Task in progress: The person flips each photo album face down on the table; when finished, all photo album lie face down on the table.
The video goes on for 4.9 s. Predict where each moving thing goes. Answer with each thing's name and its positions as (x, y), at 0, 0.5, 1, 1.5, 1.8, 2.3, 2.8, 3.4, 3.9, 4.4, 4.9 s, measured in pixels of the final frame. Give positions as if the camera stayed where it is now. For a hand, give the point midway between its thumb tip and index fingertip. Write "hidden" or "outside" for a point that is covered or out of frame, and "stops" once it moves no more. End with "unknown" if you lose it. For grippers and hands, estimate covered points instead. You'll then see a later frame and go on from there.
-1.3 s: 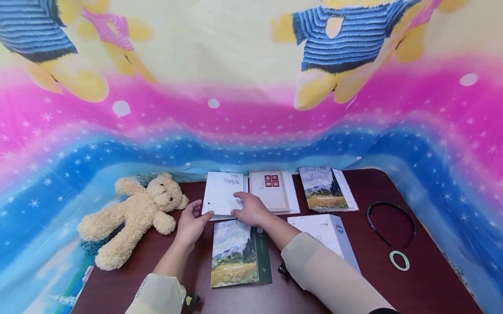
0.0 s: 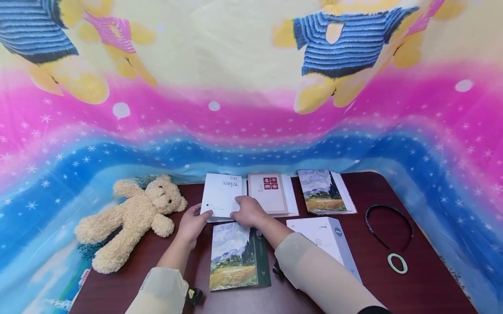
white photo album: (224, 195) (221, 195) (220, 192) (219, 190) (218, 190) (216, 189) (215, 188) (217, 187) (220, 187) (225, 185) (232, 185)
left hand: (209, 208) (206, 205) (206, 200) (208, 198) (208, 197) (210, 196) (213, 196) (218, 196) (223, 195) (228, 196) (234, 196)
right hand: (235, 206) (233, 206) (232, 205) (231, 204) (229, 204) (226, 204) (226, 203) (225, 188) (228, 179) (231, 180) (238, 180)

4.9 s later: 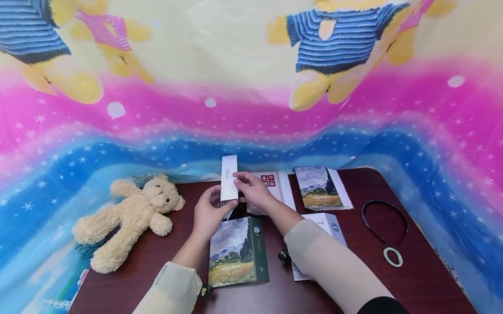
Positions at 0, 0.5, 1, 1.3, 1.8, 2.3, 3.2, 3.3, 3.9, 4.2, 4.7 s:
white photo album: (229, 183) (232, 183) (230, 184) (229, 185) (225, 188) (222, 190) (216, 192) (216, 193) (212, 194) stops
left hand: (231, 194) (234, 196) (235, 198) (234, 200) (231, 203) (228, 206) (225, 207) (224, 207) stops
right hand: (235, 178) (238, 181) (241, 185) (241, 187) (239, 191) (237, 195) (236, 199) (235, 200) (232, 203) stops

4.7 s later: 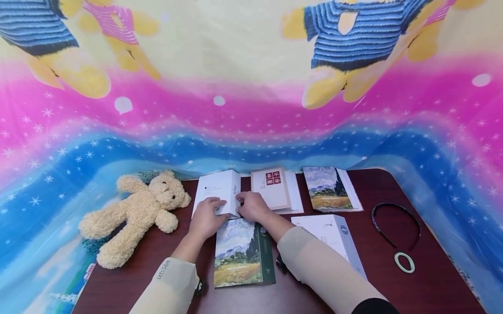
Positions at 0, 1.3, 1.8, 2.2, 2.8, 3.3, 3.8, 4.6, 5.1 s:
left hand: (229, 209) (244, 202) (251, 202) (256, 201) (259, 200) stops
right hand: (238, 203) (253, 201) (263, 200) (269, 200) (279, 198) (289, 198) (292, 199) (290, 200) (287, 199)

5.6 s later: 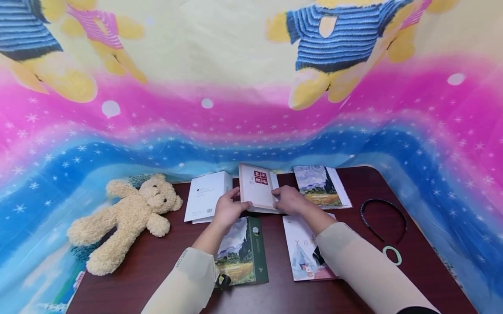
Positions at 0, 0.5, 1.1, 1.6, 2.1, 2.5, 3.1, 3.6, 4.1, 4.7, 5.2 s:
beige photo album with red characters: (259, 188) (258, 186) (256, 185) (254, 184) (251, 183) (252, 182) (254, 181) (260, 180) (266, 180) stops
left hand: (248, 196) (249, 194) (249, 192) (250, 190) (250, 190) (253, 190) (257, 189) (263, 190) (268, 192) (270, 197) (269, 200)
right hand: (275, 198) (272, 199) (270, 199) (265, 200) (261, 199) (261, 193) (262, 183) (268, 170) (273, 170) (277, 174) (282, 176)

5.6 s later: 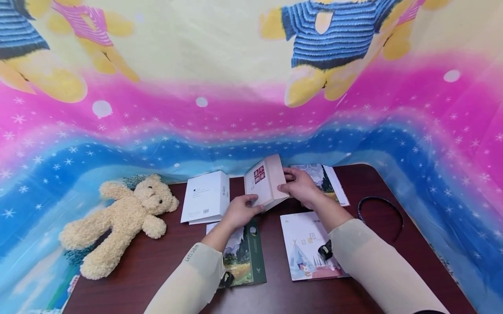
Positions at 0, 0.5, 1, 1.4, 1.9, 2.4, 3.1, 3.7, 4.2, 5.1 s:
beige photo album with red characters: (266, 183) (263, 186) (261, 189) (259, 191) stops
left hand: (264, 202) (260, 203) (257, 202) (254, 204) (252, 204) (252, 204) (265, 199) (277, 198) (288, 198) (301, 199)
right hand: (282, 178) (283, 184) (281, 190) (281, 193) (278, 192) (278, 192) (281, 193) (288, 192) (301, 191) (328, 192)

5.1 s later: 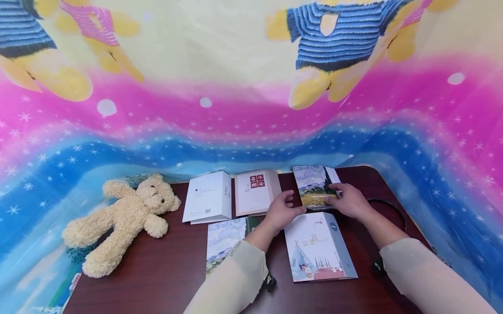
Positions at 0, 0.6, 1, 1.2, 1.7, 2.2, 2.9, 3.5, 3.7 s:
landscape-painting photo album with white edge: (319, 188) (318, 188) (318, 188) (318, 188) (316, 187) (315, 185) (312, 182) (310, 180) (309, 179)
left hand: (303, 200) (306, 199) (308, 198) (308, 198) (307, 198) (307, 196) (310, 193) (307, 189) (306, 188)

